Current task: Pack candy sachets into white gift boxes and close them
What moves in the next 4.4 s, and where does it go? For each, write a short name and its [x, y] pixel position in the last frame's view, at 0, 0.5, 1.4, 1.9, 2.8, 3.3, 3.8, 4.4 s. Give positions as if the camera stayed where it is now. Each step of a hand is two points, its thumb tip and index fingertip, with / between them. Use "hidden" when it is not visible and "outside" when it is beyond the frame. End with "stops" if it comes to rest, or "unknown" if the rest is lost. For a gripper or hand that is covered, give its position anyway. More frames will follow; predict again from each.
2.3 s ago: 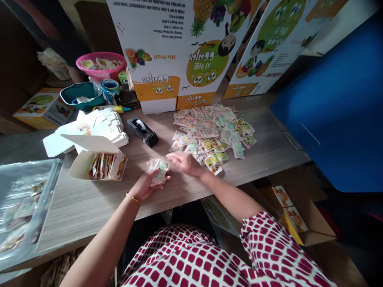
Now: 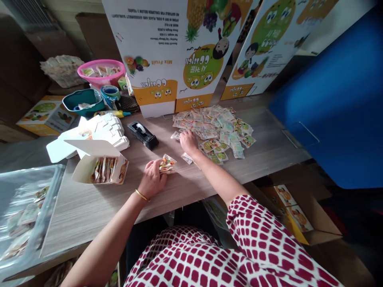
bunch of candy sachets: [166, 164] [171, 168] [171, 171] [173, 170] [177, 173] stops
left hand: [166, 174]/[167, 162] [171, 173]/[173, 166] [168, 172]/[169, 170] [169, 173]/[173, 165] [173, 177]/[176, 168] [174, 179]/[179, 171] [175, 180]/[176, 172] [173, 180]/[176, 166]
right hand: [180, 138]/[180, 139] [172, 162]/[171, 164] [196, 146]/[196, 147] [196, 155]/[195, 151] [198, 160]/[200, 156] [189, 156]/[182, 154] [196, 150]/[192, 146] [208, 167]/[209, 163]

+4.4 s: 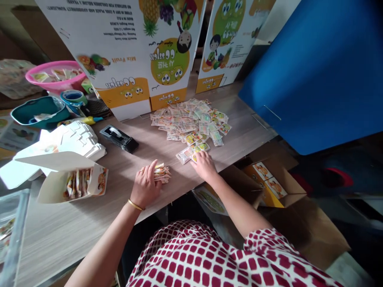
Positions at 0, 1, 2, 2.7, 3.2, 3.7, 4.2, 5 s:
bunch of candy sachets: [160, 173] [161, 172] [161, 175] [161, 172] [161, 171] [161, 173] [161, 172] [99, 190]
left hand: [158, 179]/[158, 164] [159, 178]/[158, 164] [160, 179]/[161, 166] [159, 179]/[158, 165] [159, 179]/[158, 165] [159, 179]/[158, 164] [163, 183]/[159, 159] [111, 195]/[92, 183]
right hand: [190, 160]/[191, 156] [186, 153]/[186, 153] [156, 163]/[155, 164] [205, 130]/[203, 132] [207, 124]/[209, 126] [156, 170]/[151, 168] [164, 177]/[157, 164] [138, 147]/[136, 146]

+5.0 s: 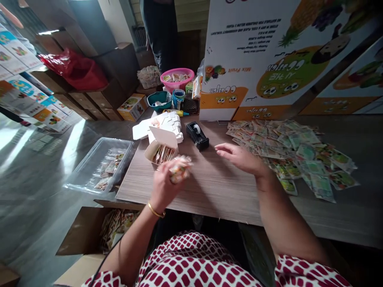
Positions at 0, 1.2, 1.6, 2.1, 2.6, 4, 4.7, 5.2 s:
bunch of candy sachets: [179, 168] [182, 169] [191, 175] [186, 168] [186, 168] hidden hidden hidden
white gift box with orange print: [163, 152] [184, 171] [189, 174] [187, 172] [188, 172] [186, 172] [188, 174] [190, 173]
left hand: [183, 176]/[178, 161] [174, 171]/[171, 160] [186, 192]/[190, 174] [196, 191]/[201, 179] [192, 190]/[200, 180] [183, 188]/[181, 173] [185, 192]/[187, 176] [184, 189]/[190, 178]
right hand: [218, 150]/[215, 148] [190, 151]/[185, 153] [213, 160]/[205, 156] [197, 164]/[194, 158] [196, 163]/[192, 157] [193, 186]/[185, 170] [192, 188]/[185, 175] [196, 191]/[189, 186]

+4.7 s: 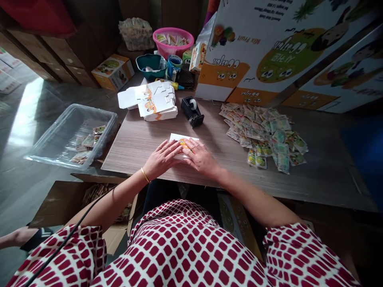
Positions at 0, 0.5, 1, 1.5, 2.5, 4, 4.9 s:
white gift box with orange print: [183, 147] [185, 147] [184, 146] [184, 147] [182, 146] [182, 146] [175, 134]
left hand: [178, 163]/[183, 147] [177, 161]/[185, 150] [179, 162]/[183, 142] [179, 162]/[180, 139] [180, 160]/[168, 135] [181, 159]/[185, 146] [180, 146]/[187, 135]
right hand: [186, 159]/[180, 148] [190, 162]/[183, 157] [189, 163]/[183, 157] [190, 164]/[186, 159] [188, 161]/[180, 154] [195, 147]/[196, 140] [206, 109]/[204, 115]

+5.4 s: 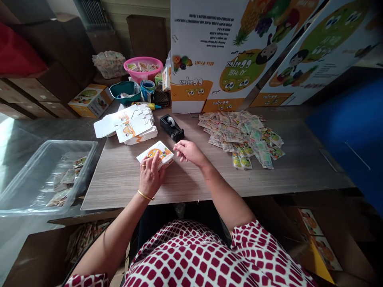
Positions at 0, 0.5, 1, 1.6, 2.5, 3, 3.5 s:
left hand: [163, 167]/[160, 152] [161, 165]/[162, 162] [155, 155]/[163, 156] [159, 165]/[162, 164] [154, 162]/[161, 160] [153, 168]/[164, 159] [164, 167]/[165, 161]
right hand: [175, 145]/[175, 151] [168, 156]/[168, 163] [160, 157]/[160, 162] [165, 157]/[164, 162] [162, 164]/[163, 171] [159, 162]/[162, 173] unknown

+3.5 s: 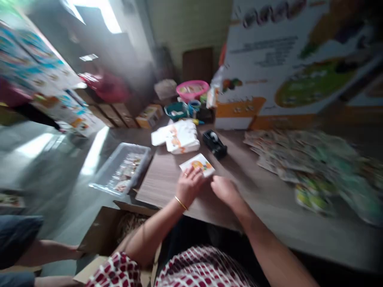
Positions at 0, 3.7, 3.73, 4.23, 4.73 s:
left hand: [203, 178]/[204, 173] [270, 237]/[270, 215] [270, 237]/[268, 215] [149, 158]/[147, 154] [153, 131]/[156, 133]

